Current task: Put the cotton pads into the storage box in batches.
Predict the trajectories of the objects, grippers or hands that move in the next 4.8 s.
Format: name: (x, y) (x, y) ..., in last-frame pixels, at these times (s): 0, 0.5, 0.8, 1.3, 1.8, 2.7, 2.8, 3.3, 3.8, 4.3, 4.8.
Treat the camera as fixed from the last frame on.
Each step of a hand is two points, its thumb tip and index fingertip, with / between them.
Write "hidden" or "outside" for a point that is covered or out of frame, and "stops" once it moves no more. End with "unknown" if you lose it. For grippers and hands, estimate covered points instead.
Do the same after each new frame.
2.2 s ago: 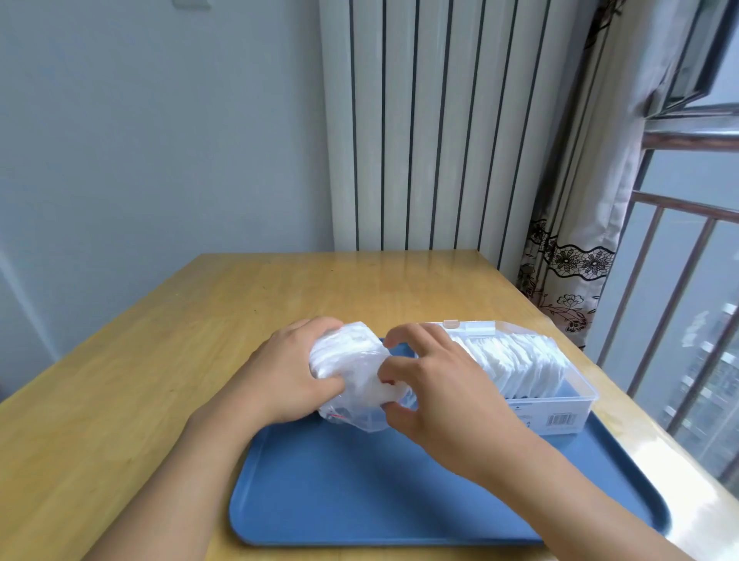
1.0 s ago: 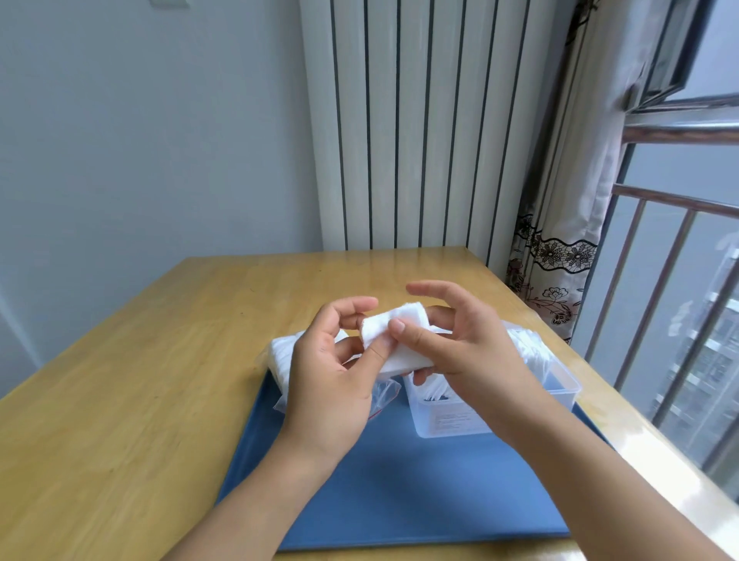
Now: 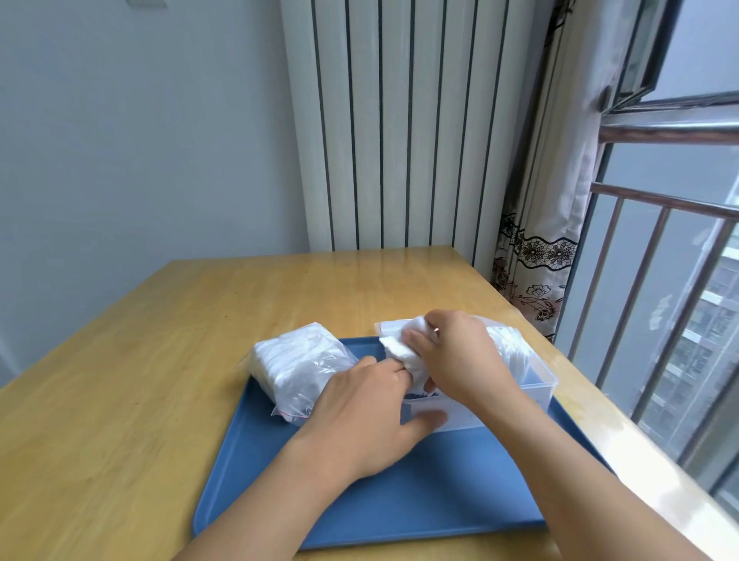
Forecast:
clear plastic bag of cotton pads: (303, 370) (303, 370) (303, 370) (303, 370) (303, 370) (303, 370) (303, 370) (303, 370) (303, 370) (303, 370) (317, 376)
stack of white cotton pads: (409, 350) (411, 363) (409, 361) (423, 371) hidden hidden hidden hidden hidden hidden hidden
left hand: (449, 405)/(424, 389) (456, 421)/(431, 416) (460, 423)/(421, 429) (446, 394)/(427, 348) (448, 401)/(427, 332) (442, 399)/(411, 327) (441, 399)/(409, 327) (439, 396)/(402, 315) (446, 395)/(404, 380) (299, 311)/(280, 291) (295, 340)/(294, 362)
right hand: (409, 331)/(437, 351) (432, 363)/(423, 349) (434, 357)/(434, 350) (447, 330)/(441, 348) (414, 389)/(412, 403) (420, 380)/(414, 340) (427, 373)/(414, 340) (413, 347)/(404, 319) (401, 366)/(392, 332) (382, 376)/(373, 388) (364, 380)/(351, 377)

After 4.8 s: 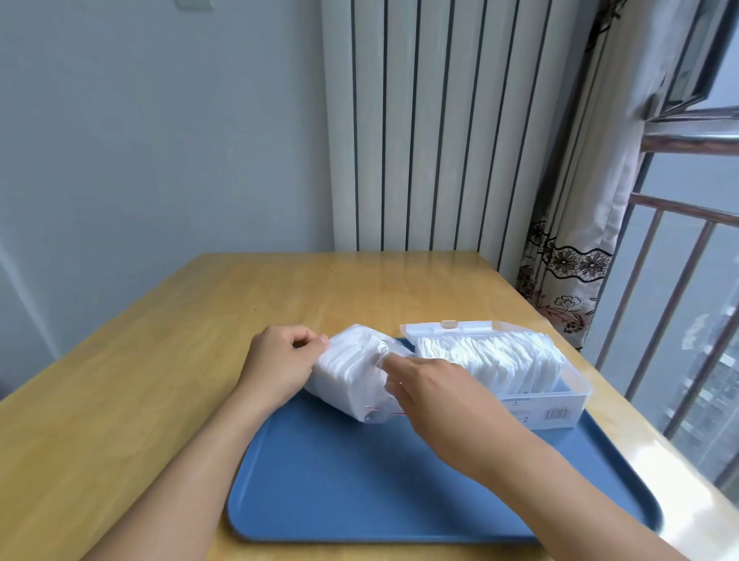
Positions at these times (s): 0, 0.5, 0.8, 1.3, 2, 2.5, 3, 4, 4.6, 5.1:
clear plastic bag of cotton pads: (354, 372) (361, 387) (358, 386) (344, 364) (318, 356) stops
stack of white cotton pads: hidden hidden (368, 386) (432, 330) (408, 338) (401, 340) (405, 349) (410, 352) stops
left hand: (325, 337)/(323, 358) (332, 337)/(334, 359) (325, 332)/(328, 352) (287, 324)/(290, 341) (429, 340)/(384, 277) (417, 347)/(398, 303) (424, 358)/(409, 307) (382, 318)/(417, 316) (395, 320)/(422, 321) (391, 331)/(418, 328)
right hand: (394, 380)/(380, 376) (392, 400)/(388, 395) (387, 404)/(379, 393) (429, 340)/(436, 320) (401, 344)/(396, 279) (394, 342)/(397, 289) (406, 346)/(407, 326) (406, 350)/(409, 324) (412, 355)/(417, 342) (409, 354)/(419, 337)

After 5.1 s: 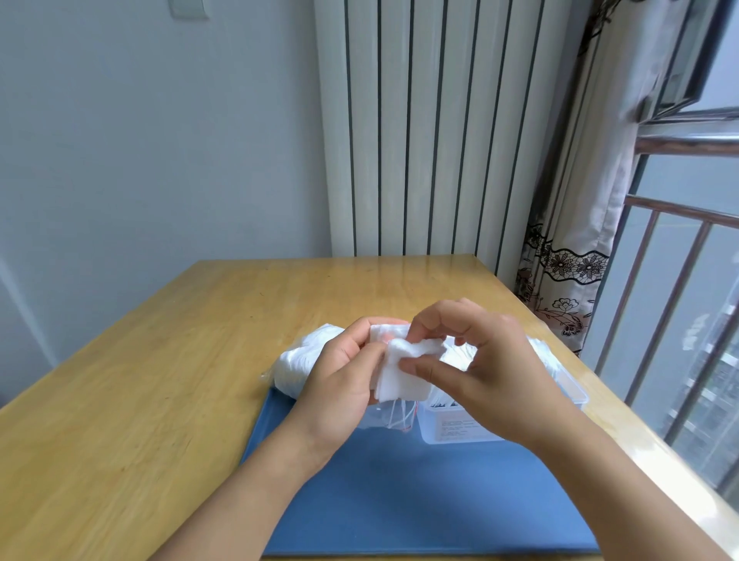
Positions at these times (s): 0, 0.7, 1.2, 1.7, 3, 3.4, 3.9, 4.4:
clear plastic bag of cotton pads: (303, 363) (303, 363) (303, 363) (303, 363) (303, 363) (303, 363) (350, 382) (344, 387)
stack of white cotton pads: (404, 363) (417, 368) (420, 366) (549, 357) (543, 385) stops
left hand: (385, 338)/(413, 334) (413, 374)/(428, 332) (418, 383)/(410, 310) (456, 418)/(452, 376) (444, 433)/(427, 419) (368, 332)/(356, 303) (347, 382)/(326, 348) (335, 374)/(329, 364)
right hand: (403, 361)/(412, 344) (405, 347)/(395, 299) (405, 355)/(389, 341) (529, 341)/(547, 357) (485, 326)/(497, 366) (447, 344)/(447, 369) (390, 421)/(390, 408) (371, 396)/(408, 428)

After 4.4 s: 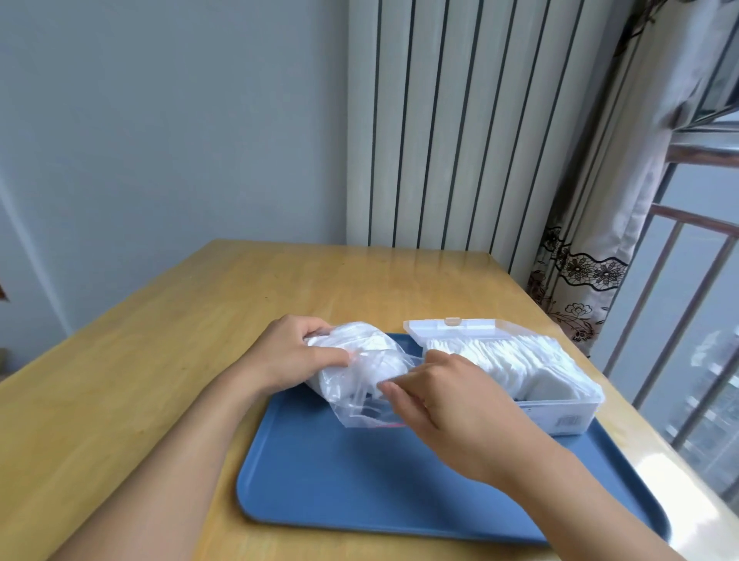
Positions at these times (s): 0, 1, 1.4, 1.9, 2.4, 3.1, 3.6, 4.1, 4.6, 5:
clear plastic bag of cotton pads: (360, 370) (371, 371) (385, 365) (390, 365) (388, 366) (367, 368) (357, 362) (332, 338) stops
stack of white cotton pads: hidden hidden hidden hidden (388, 369) (381, 385) (443, 334) (431, 340) (412, 324) (411, 334)
left hand: (352, 357)/(345, 348) (360, 363)/(366, 341) (372, 367)/(374, 323) (385, 358)/(372, 314) (362, 338)/(370, 321) (332, 325)/(331, 322) (311, 320)/(312, 318) (467, 340)/(419, 265) (445, 320)/(432, 305) (437, 344)/(428, 324)
right hand: (389, 381)/(423, 414) (416, 371)/(384, 325) (424, 407)/(407, 368) (379, 377)/(377, 319) (404, 387)/(394, 371) (369, 408)/(382, 377) (441, 343)/(447, 318) (449, 352)/(404, 293) (437, 309)/(446, 267) (416, 339)/(418, 309)

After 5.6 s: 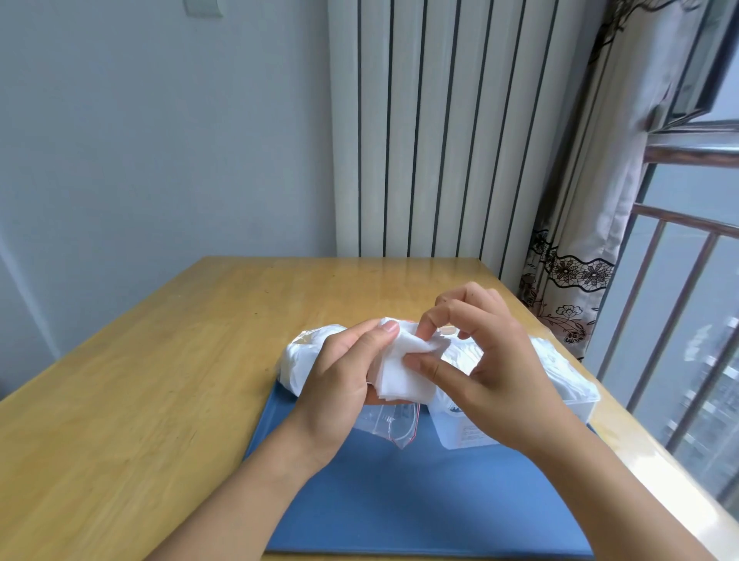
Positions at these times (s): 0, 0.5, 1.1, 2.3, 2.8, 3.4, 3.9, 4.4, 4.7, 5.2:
stack of white cotton pads: (405, 362) (403, 362) (417, 365) (419, 357) (445, 369) (537, 344) (523, 384) (532, 377) stops
left hand: (394, 327)/(424, 340) (388, 330)/(410, 334) (393, 334)/(424, 345) (435, 380)/(419, 319) (464, 404)/(404, 279) (456, 400)/(460, 357) (447, 425)/(453, 422) (444, 420)/(448, 422) (442, 419)/(444, 425) (446, 419)/(450, 421)
right hand: (410, 355)/(417, 340) (404, 365)/(408, 350) (415, 361)/(418, 306) (379, 383)/(387, 297) (425, 383)/(434, 370) (503, 329)/(546, 357) (515, 383)/(539, 368) (488, 317)/(495, 355) (467, 361)/(495, 405) (485, 320)/(511, 372)

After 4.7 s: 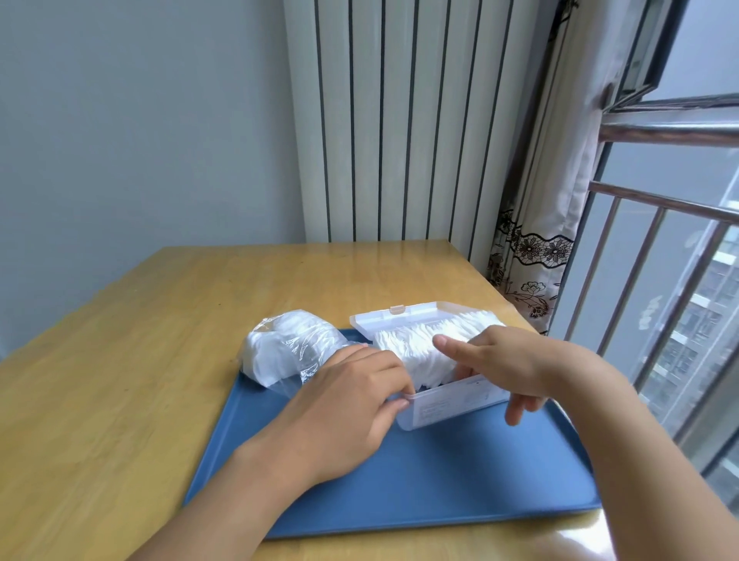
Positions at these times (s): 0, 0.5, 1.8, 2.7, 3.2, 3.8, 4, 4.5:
clear plastic bag of cotton pads: (293, 350) (293, 350) (334, 370) (342, 373) (339, 358) (296, 358) stops
stack of white cotton pads: hidden hidden (320, 370) (337, 375) (338, 358) (409, 320) (393, 336) (385, 314)
left hand: (406, 396)/(408, 402) (410, 397)/(415, 398) (315, 333)/(315, 355) (321, 331)/(330, 358) (289, 325)/(299, 348) (313, 283)/(310, 275) (389, 321)/(387, 285) (360, 313)/(393, 300)
right hand: (430, 339)/(460, 379) (446, 297)/(473, 347) (359, 378)/(356, 383) (339, 392)/(328, 351) (328, 382)/(339, 341) (406, 334)/(386, 272) (393, 347)/(369, 285) (380, 311)/(372, 271)

